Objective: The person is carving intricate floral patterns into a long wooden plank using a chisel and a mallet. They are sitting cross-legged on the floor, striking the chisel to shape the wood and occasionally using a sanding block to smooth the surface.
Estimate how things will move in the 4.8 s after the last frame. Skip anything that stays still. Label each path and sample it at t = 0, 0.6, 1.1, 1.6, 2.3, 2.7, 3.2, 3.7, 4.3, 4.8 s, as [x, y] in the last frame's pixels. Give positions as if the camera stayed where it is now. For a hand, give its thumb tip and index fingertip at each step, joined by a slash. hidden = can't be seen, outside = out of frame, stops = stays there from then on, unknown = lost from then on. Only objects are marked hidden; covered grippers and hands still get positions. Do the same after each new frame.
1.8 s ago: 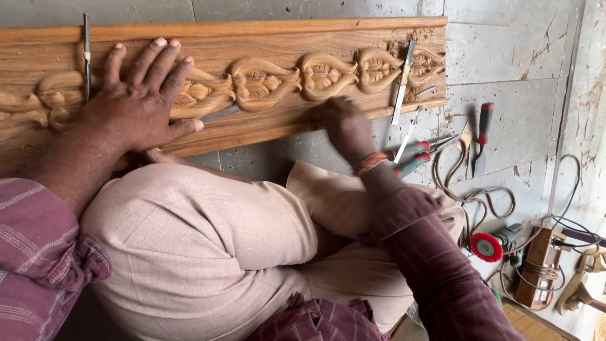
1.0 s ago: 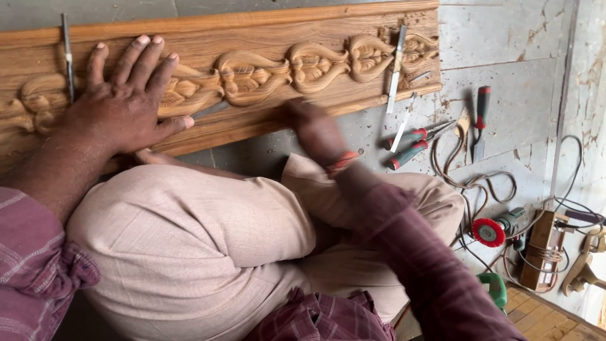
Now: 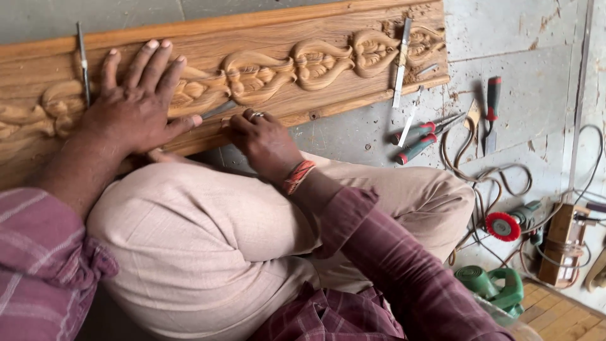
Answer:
small folded piece of sandpaper: [226, 126] [251, 118] [299, 95] [304, 100] [305, 96] [351, 93] [348, 109] [306, 75] [263, 40] [256, 24]
left hand: [198, 116]/[180, 53] [197, 117]/[180, 51] [198, 115]/[180, 50] [199, 117]/[183, 51] [190, 113]/[170, 43] [165, 128]/[168, 46] [358, 120]/[336, 107] [243, 28]/[251, 26] [257, 33]/[249, 34] [256, 23]/[245, 16]
right hand: [244, 139]/[239, 126] [264, 133]/[258, 121] [307, 105]/[294, 97] [311, 108]/[303, 98] [311, 104]/[300, 98] [355, 102]/[344, 100] [353, 106]/[348, 101] [360, 72]/[357, 64] [371, 55]/[366, 50] [367, 58]/[363, 52]

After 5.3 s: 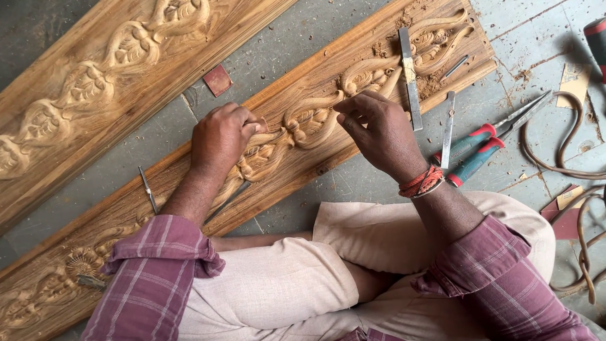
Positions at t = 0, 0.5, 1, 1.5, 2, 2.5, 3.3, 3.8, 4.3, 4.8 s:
small folded piece of sandpaper: [260, 125] [257, 127] [254, 128] [251, 130] hidden hidden hidden [275, 101] [256, 117] [237, 132]
left hand: [257, 129]/[245, 123] [259, 128]/[256, 127] [253, 131]/[250, 128] [262, 131]/[256, 125] [268, 123]/[260, 122] [270, 110]/[262, 112] [264, 91]/[261, 104] [257, 95]/[264, 98] [282, 98]/[284, 97] [224, 135]/[234, 129]
right hand: [338, 118]/[337, 109] [336, 122]/[335, 114] [333, 124]/[332, 114] [331, 125]/[330, 115] [332, 128]/[332, 118] [332, 135]/[330, 124] [328, 143]/[327, 132] [330, 143]/[330, 131] [332, 148]/[329, 136] [331, 148]/[329, 136]

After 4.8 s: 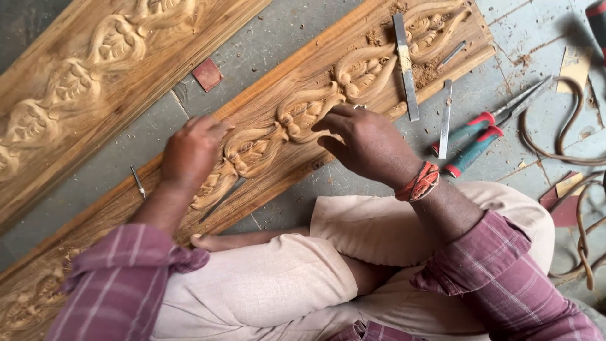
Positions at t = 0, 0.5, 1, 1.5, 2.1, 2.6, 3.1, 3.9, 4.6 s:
small folded piece of sandpaper: [227, 128] hidden hidden hidden hidden hidden hidden [185, 148] [191, 160]
left hand: [213, 131]/[224, 125] [219, 134]/[239, 120] [259, 106]/[270, 100] [241, 124]/[248, 117] [206, 163]/[207, 152] [197, 176]/[203, 168] [189, 169]/[199, 167] [167, 155]/[164, 146] [186, 160]/[191, 153]
right hand: [322, 144]/[321, 131] [325, 141]/[324, 129] [321, 146]/[320, 131] [323, 147]/[324, 134] [323, 150]/[321, 138] [326, 152]/[322, 138] stops

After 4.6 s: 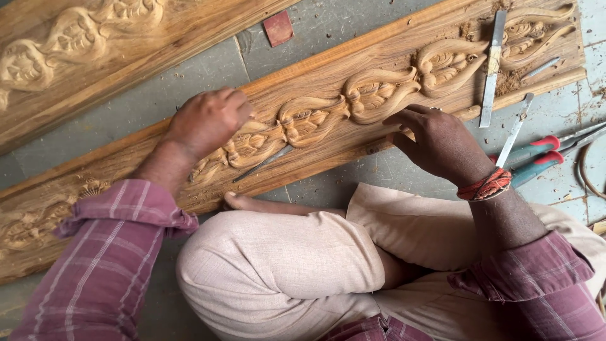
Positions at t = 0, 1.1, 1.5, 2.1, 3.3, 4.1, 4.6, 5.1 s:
small folded piece of sandpaper: [248, 114] [235, 109] [230, 108] hidden hidden [288, 95] [298, 91] [312, 110]
left hand: [244, 112]/[250, 107] [259, 107]/[257, 109] [238, 109]/[238, 107] [268, 103]/[265, 100] [277, 81]/[275, 79] [285, 102]/[290, 91] [301, 96]/[301, 88] [303, 110]/[318, 100]

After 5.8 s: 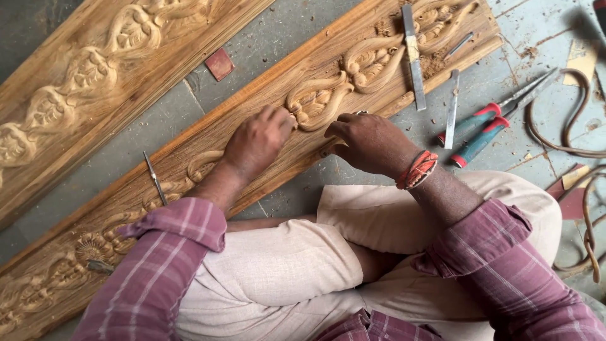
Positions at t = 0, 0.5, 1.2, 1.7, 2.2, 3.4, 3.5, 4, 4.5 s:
small folded piece of sandpaper: [292, 120] [281, 129] [281, 138] [282, 136] [293, 123] [288, 140] [306, 160] hidden hidden
left hand: [273, 130]/[284, 122] [270, 136]/[279, 126] [288, 146]/[275, 144] [284, 137]/[274, 137] [288, 129]/[282, 128] [294, 147]/[288, 151] [300, 157]/[299, 154] [297, 185]/[280, 163] [295, 160]/[279, 135]
right hand: [332, 152]/[332, 137] [333, 152]/[332, 138] [337, 151]/[335, 137] [338, 151]/[338, 136] [340, 150]/[340, 134] [326, 147]/[325, 117] [320, 171]/[310, 128] [346, 159]/[347, 155] [342, 149]/[337, 147]

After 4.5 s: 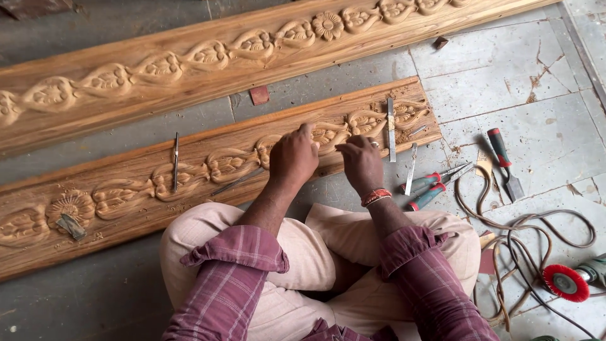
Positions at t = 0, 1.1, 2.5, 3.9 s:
flat steel chisel with tape-wrapped middle: [391, 127] [391, 127] [391, 127] [381, 113]
left hand: [313, 142]/[308, 122] [273, 82]/[262, 70] [279, 84]/[273, 73] [289, 143]/[287, 138]
right hand: [341, 148]/[337, 147] [331, 135]/[324, 140] [310, 136]/[304, 128] [381, 123]/[391, 112]

